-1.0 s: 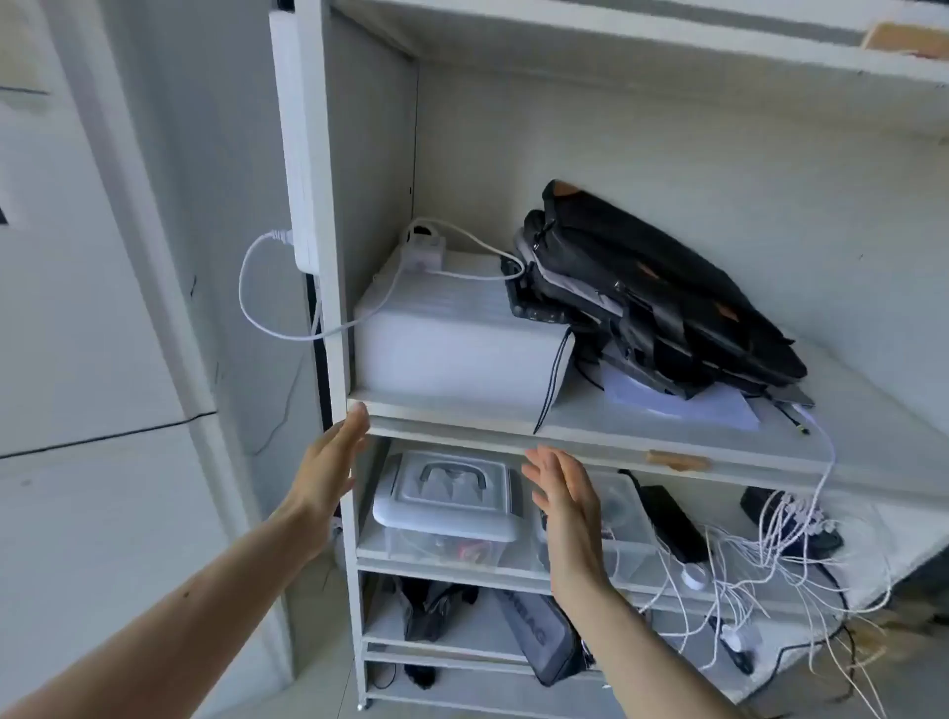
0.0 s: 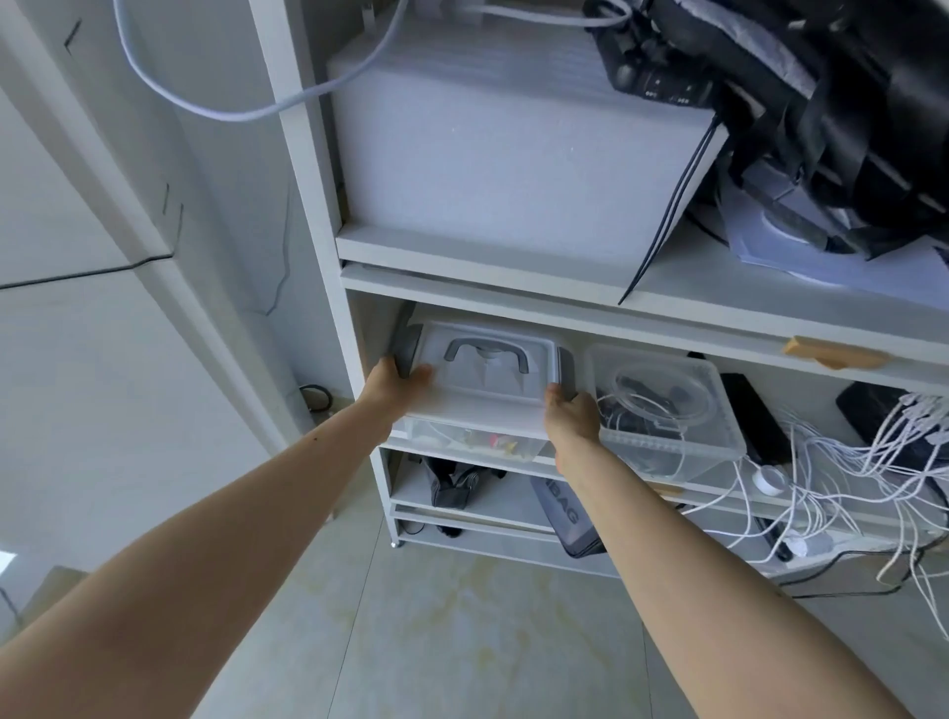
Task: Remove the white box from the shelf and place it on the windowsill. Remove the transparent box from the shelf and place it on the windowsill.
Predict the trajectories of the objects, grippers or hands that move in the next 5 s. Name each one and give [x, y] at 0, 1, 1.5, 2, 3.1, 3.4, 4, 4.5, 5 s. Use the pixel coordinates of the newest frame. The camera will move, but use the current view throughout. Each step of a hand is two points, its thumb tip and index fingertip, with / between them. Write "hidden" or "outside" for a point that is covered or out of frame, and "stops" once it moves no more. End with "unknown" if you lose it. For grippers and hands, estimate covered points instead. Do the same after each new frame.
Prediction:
white box with gray handle: [477, 387] [346, 569] outside outside outside outside stops
left hand: [427, 361]/[412, 370] [246, 601]/[246, 571] outside outside outside outside outside outside outside
right hand: [558, 383]/[561, 401] [445, 553]/[456, 548] [39, 638]/[85, 626] outside outside outside outside outside outside

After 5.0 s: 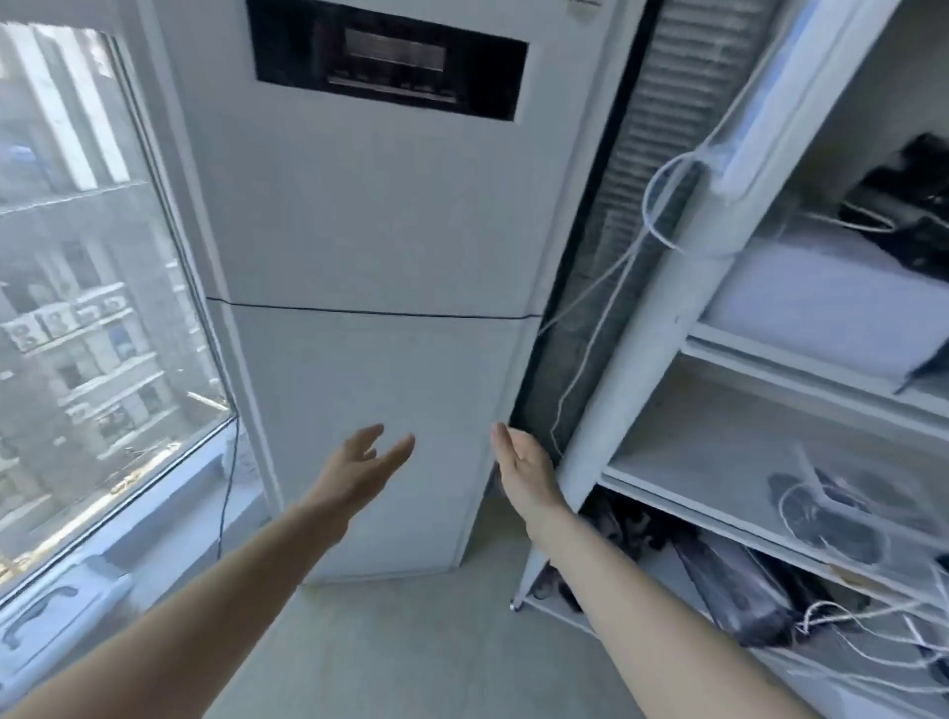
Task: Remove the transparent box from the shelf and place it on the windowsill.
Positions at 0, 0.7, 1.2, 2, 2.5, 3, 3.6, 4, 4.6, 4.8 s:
transparent box of cables: [863, 514] [863, 514] [881, 507] [795, 493] [631, 514] [349, 557] [43, 595] outside [25, 598] [26, 599]
left hand: [413, 437]/[385, 425] [869, 462]/[805, 448] [863, 468]/[811, 471] [769, 466]/[733, 463] [603, 495]/[574, 501] [305, 551]/[294, 569] outside outside outside outside
right hand: [494, 422]/[485, 443] outside [932, 491]/outside [846, 476]/[838, 492] [675, 486]/[674, 504] [395, 507]/[401, 523] [87, 530]/[102, 545] [30, 524]/[48, 530] [52, 552]/[62, 551] [56, 552]/[65, 551]

